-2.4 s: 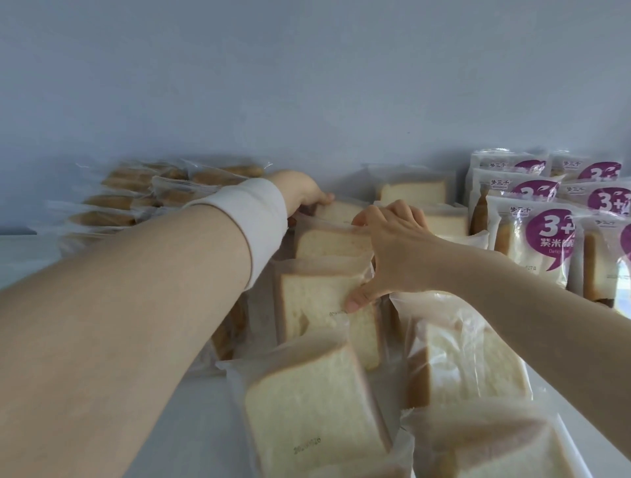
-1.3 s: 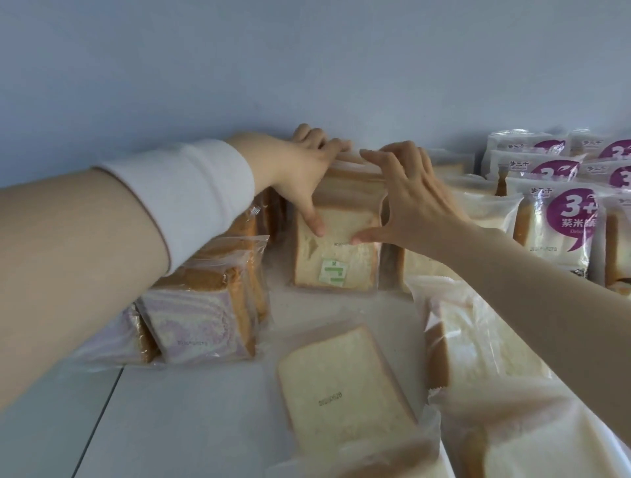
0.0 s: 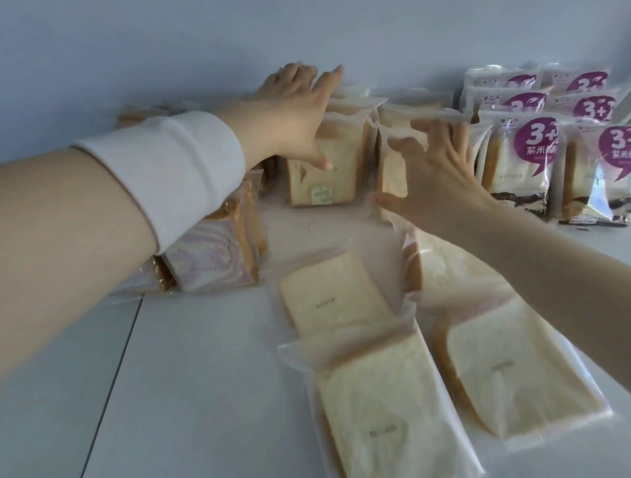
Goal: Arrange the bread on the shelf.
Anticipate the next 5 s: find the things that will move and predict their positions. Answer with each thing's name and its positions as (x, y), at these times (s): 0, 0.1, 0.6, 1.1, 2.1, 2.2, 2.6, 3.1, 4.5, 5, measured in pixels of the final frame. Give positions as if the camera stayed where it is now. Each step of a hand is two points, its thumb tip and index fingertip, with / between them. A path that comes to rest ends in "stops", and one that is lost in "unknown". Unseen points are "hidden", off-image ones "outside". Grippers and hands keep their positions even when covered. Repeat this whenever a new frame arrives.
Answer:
white bread pack with green sticker: (325, 168) (326, 175) (347, 122) (347, 122) (347, 122) (347, 122) (347, 122) (347, 122) hidden hidden
white bread pack: (330, 299) (330, 299) (333, 292) (345, 155) (346, 132) (345, 128) (308, 130) (308, 130) hidden hidden
white bread pack: (389, 409) (389, 409) (391, 410) (340, 237) (324, 198) (323, 198) (334, 199) stops
white bread pack: (454, 261) (454, 261) (454, 261) (454, 261) (454, 261) (454, 261) (454, 261) (461, 238) (467, 137) (464, 136)
white bread pack: (513, 365) (513, 365) (513, 365) (513, 365) (513, 365) (513, 365) (513, 365) (493, 339) (426, 202) (423, 201)
left hand: (331, 168)/(333, 68) (351, 158)/(343, 95) (348, 305)/(318, 258) (329, 175)/(343, 129) (316, 216)/(350, 128) (313, 220)/(347, 129) (465, 212)/(444, 173) (449, 234)/(396, 193) (418, 211)/(444, 106) (420, 203)/(430, 109)
right hand: (365, 192)/(387, 127) (363, 209)/(379, 147) (370, 447)/(382, 322) (341, 238)/(374, 184) (330, 230)/(360, 193) (327, 231)/(359, 195) (508, 298)/(512, 204) (524, 357)/(558, 263) (437, 234)/(468, 195) (437, 238)/(460, 206)

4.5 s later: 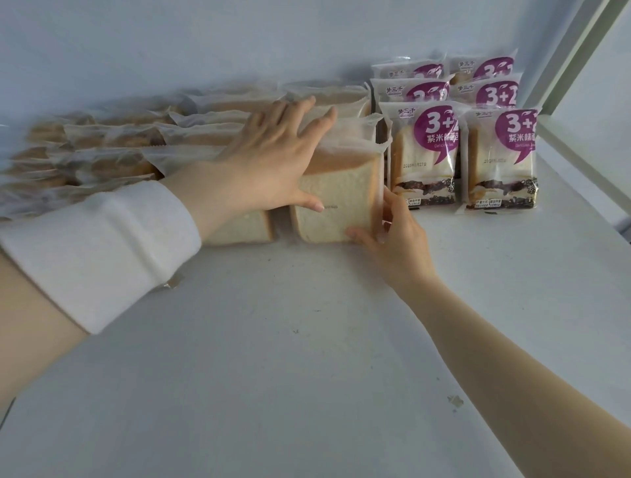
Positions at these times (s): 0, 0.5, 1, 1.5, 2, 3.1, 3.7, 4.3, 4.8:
white bread pack: (337, 195) (335, 194) (335, 195) (372, 198) stops
purple 3+2 bread pack: (425, 155) (425, 155) (425, 155) (433, 156) (428, 151) (409, 144) (420, 156) (420, 156) (417, 146)
purple 3+2 bread pack: (502, 160) (502, 160) (502, 160) (498, 158) (497, 137) (513, 145) (504, 148) (485, 131) (469, 137)
left hand: (320, 205)/(331, 101) (319, 197)/(320, 104) (329, 193)/(343, 88) (420, 190)/(445, 82) (410, 184)/(441, 77) (407, 143)/(405, 83) (513, 136)/(521, 75) (499, 124)/(479, 66) (452, 150)/(461, 57)
right hand: (347, 226)/(380, 186) (348, 230)/(374, 197) (362, 217)/(379, 189) (475, 190)/(517, 136) (467, 175)/(538, 112) (413, 176)/(430, 151) (496, 176)/(516, 165) (483, 162)/(486, 131) (523, 91)/(468, 104)

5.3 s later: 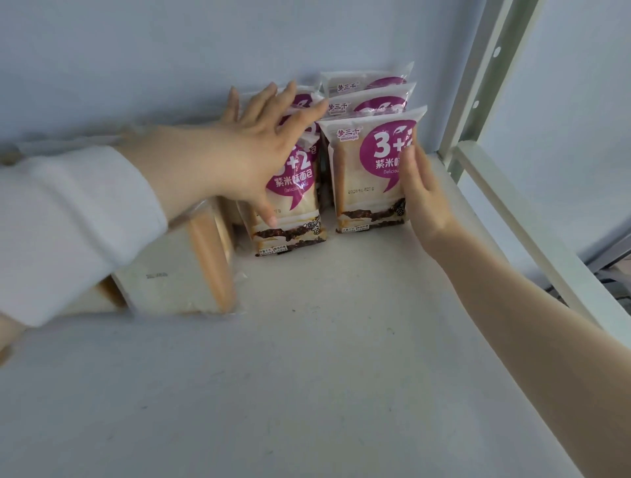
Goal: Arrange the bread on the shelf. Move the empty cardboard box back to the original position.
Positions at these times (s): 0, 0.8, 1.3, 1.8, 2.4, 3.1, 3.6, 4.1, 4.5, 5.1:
purple 3+2 bread pack: (286, 192) (291, 185) (290, 208) (290, 208) (290, 208) hidden hidden hidden hidden hidden
purple 3+2 bread pack: (373, 171) (373, 172) (374, 171) (377, 176) (344, 273) hidden hidden hidden hidden hidden
left hand: (281, 223)/(320, 94) (281, 209)/(287, 115) (337, 196)/(361, 69) (367, 181)/(374, 91) (383, 452)/(387, 354) unknown
right hand: (398, 142)/(399, 129) (351, 210)/(401, 133) (385, 214)/(418, 163) (387, 211)/(405, 179) outside/(558, 477) unknown

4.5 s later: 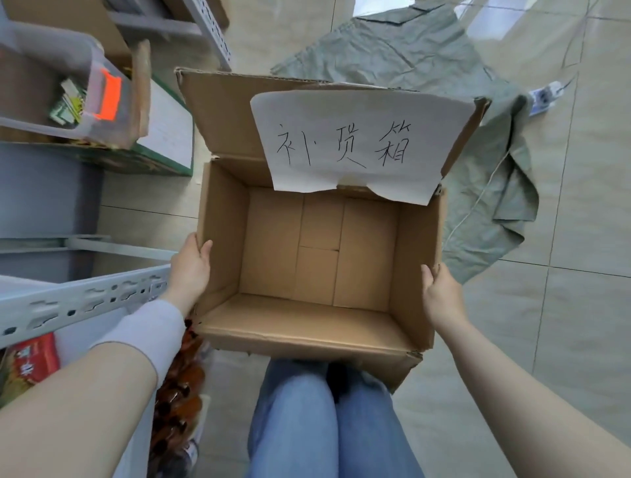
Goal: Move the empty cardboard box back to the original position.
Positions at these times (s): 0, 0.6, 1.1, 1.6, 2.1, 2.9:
empty cardboard box with paper label: (318, 246) (351, 364) outside outside outside outside
left hand: (207, 240)/(198, 242) (64, 415)/(63, 390) outside outside unknown
right hand: (426, 266)/(426, 275) outside/(623, 332) outside outside outside outside

